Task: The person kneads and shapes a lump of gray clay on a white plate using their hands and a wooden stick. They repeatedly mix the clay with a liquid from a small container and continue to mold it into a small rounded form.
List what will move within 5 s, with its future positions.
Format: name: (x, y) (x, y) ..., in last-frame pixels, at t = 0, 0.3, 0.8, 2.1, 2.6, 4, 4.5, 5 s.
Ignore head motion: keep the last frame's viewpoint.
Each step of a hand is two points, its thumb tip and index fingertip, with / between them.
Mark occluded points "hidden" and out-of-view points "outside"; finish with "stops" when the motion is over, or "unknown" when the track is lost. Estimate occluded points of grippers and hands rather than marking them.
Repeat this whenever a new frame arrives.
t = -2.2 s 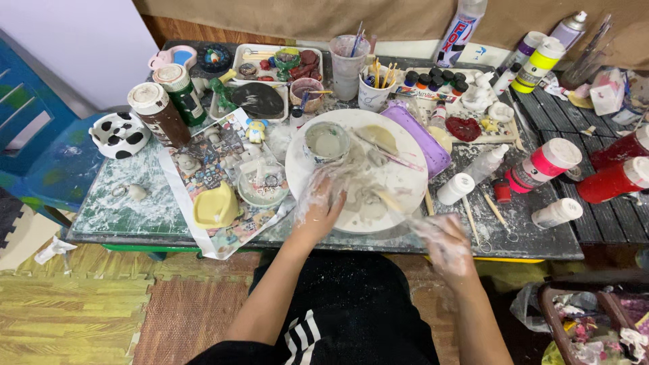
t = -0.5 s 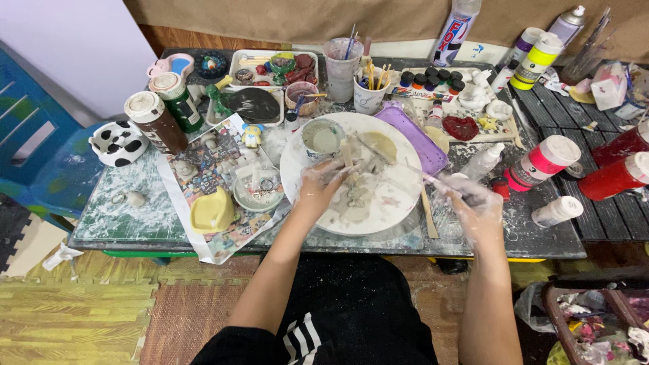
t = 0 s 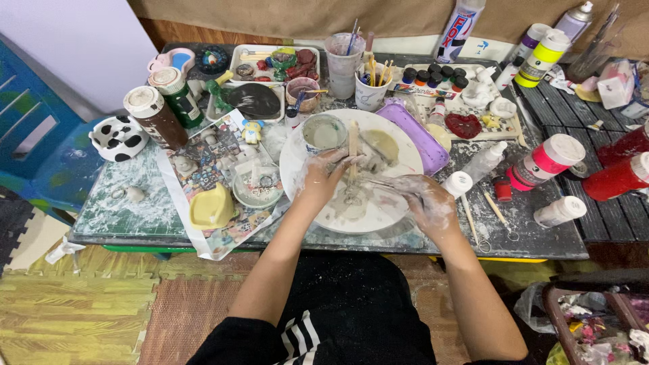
flat wooden modeling stick: (353, 152) (354, 149) (356, 154) (354, 155) (352, 149) (325, 156) (332, 148) (335, 146)
thin pink-handled sculpting tool: (393, 187) (392, 188) (390, 200) (387, 190) (385, 195) (380, 189) (379, 188) (377, 182)
left hand: (345, 166)/(349, 153) (347, 163)/(348, 152) (348, 167)/(350, 155) (345, 169)/(348, 155) (350, 168)/(350, 155) (325, 160)/(322, 152) (333, 152)/(334, 147) (336, 152)/(334, 150)
right hand: (404, 190)/(399, 187) (397, 198)/(395, 186) (391, 205)/(387, 193) (401, 192)/(399, 184) (386, 201)/(383, 191) (393, 190)/(388, 183) (378, 195)/(367, 184) (384, 185)/(376, 177)

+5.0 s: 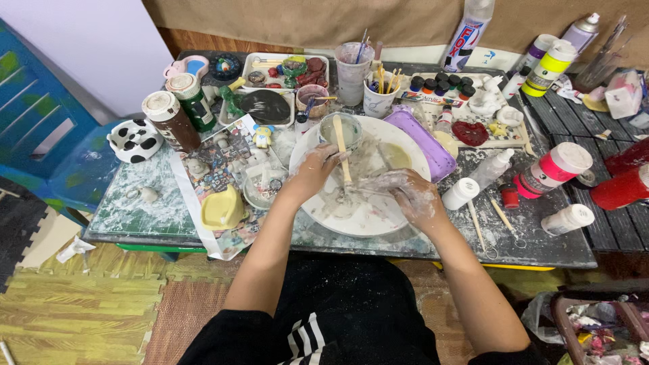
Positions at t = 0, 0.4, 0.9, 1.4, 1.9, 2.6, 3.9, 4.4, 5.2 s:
flat wooden modeling stick: (343, 151) (345, 150) (348, 158) (354, 173) (360, 179) (374, 193) (364, 185) (343, 179) (313, 176)
thin pink-handled sculpting tool: (383, 188) (384, 188) (384, 191) (386, 192) (392, 195) (399, 217) (391, 204) (391, 208) (405, 206)
left hand: (343, 157)/(342, 155) (344, 157)/(345, 153) (343, 162)/(343, 156) (344, 187)/(351, 175) (345, 193)/(353, 179) (364, 206)/(377, 197) (364, 197)/(360, 189) (343, 189)/(340, 180) (311, 184)/(313, 171)
right hand: (391, 191)/(383, 182) (390, 192)/(385, 183) (386, 198)/(381, 186) (391, 196)/(385, 184) (403, 203)/(396, 193) (414, 241)/(404, 234) (410, 212)/(401, 199) (402, 213)/(392, 200) (419, 209)/(416, 200)

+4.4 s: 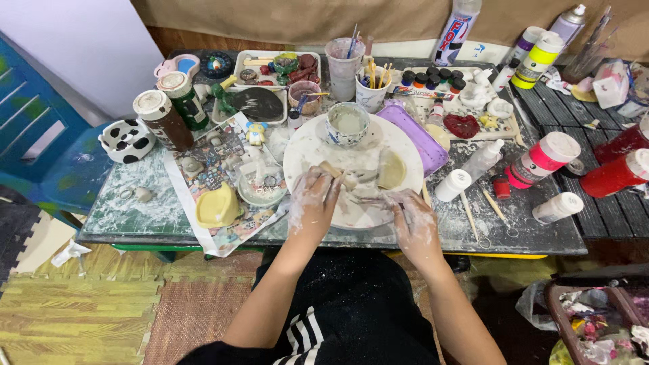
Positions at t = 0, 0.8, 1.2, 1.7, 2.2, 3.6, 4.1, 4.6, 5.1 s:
flat wooden modeling stick: (337, 174) (307, 172) (311, 179) (308, 180) (308, 181) (404, 190) (396, 201) (392, 218) (418, 213)
thin pink-handled sculpting tool: (385, 202) (399, 199) (398, 198) (413, 196) (418, 201) hidden hidden hidden hidden
left hand: (337, 184)/(334, 175) (305, 180)/(307, 167) (312, 186)/(313, 172) (309, 188)/(312, 175) (307, 188)/(308, 175) (316, 189)/(321, 172) (314, 194)/(317, 177) (317, 197)/(322, 180) (324, 199)/(328, 181)
right hand: (396, 206)/(386, 194) (413, 202)/(410, 193) (406, 203)/(400, 194) (438, 201)/(428, 194) (436, 211)/(431, 199) (410, 191)/(401, 186) (411, 220)/(399, 205) (410, 223)/(398, 221) (422, 227)/(413, 218)

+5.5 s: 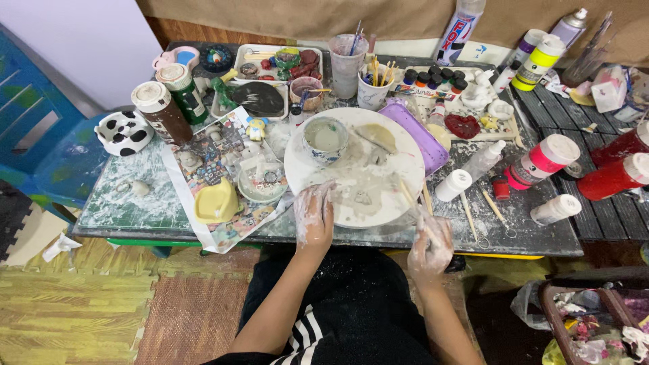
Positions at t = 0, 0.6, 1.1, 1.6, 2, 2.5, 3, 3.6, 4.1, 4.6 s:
flat wooden modeling stick: (419, 213) (394, 231) (408, 220) (413, 222) (414, 226) (408, 235) (430, 221) (420, 216) (403, 208) (385, 219)
left hand: (328, 202)/(332, 183) (337, 207)/(340, 187) (320, 202)/(321, 184) (327, 207)/(324, 186) (333, 214)/(331, 192) (335, 213)/(336, 192) (336, 213)/(335, 193) (320, 206)/(323, 186) (313, 205)/(314, 188) (325, 209)/(328, 190)
right hand: (418, 228)/(408, 221) (399, 240)/(395, 239) (407, 233)/(399, 229) (415, 235)/(406, 232) (410, 239)/(406, 237) (407, 250)/(402, 248) (424, 229)/(419, 223) (429, 222)/(419, 211) (418, 222)/(407, 211) (404, 229)/(389, 220)

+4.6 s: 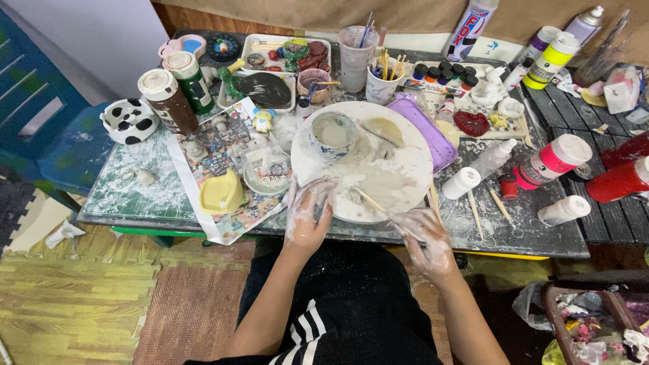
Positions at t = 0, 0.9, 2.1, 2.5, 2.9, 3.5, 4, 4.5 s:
flat wooden modeling stick: (390, 215) (396, 189) (389, 186) stops
mushroom-shaped gray clay piece: (221, 125) (221, 125) (221, 125) (221, 125) (221, 125) (245, 127) (272, 130) (361, 188)
left hand: (330, 204)/(334, 184) (321, 195)/(317, 172) (357, 162)/(324, 121) (350, 168)/(325, 120) (286, 145)/(276, 119) (228, 121)/(229, 120) (291, 136)/(285, 104) (352, 203)/(351, 176)
right hand: (409, 226)/(394, 216) (417, 203)/(407, 187) (374, 159)/(378, 126) (347, 162)/(355, 106) (355, 144)/(365, 101) (397, 145)/(392, 111) (367, 179)/(378, 135) (361, 214)/(369, 172)

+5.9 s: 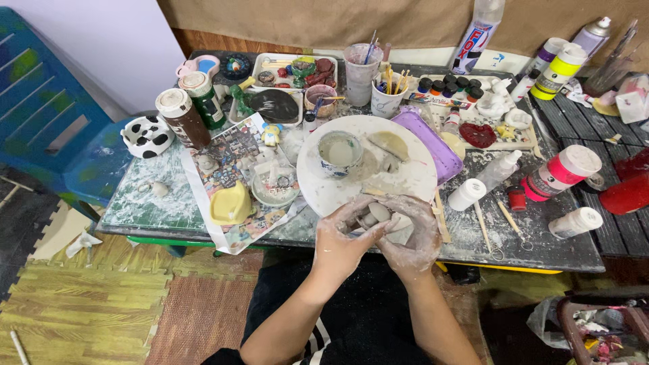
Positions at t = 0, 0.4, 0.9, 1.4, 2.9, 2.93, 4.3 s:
mushroom-shaped gray clay piece: (375, 215) (390, 215) (392, 222) (381, 222) (370, 220) (369, 220) (290, 198)
left hand: (388, 226)/(375, 202) (377, 226)/(378, 203) (369, 225)/(383, 204) (374, 227)/(378, 210) (360, 208)/(383, 207) (361, 208)/(383, 208) (280, 188)/(291, 186)
right hand: (371, 227)/(391, 206) (381, 228)/(400, 202) (387, 240)/(399, 208) (377, 239)/(393, 209) (396, 205)/(395, 201) (397, 202)/(396, 197) (444, 217)/(451, 200)

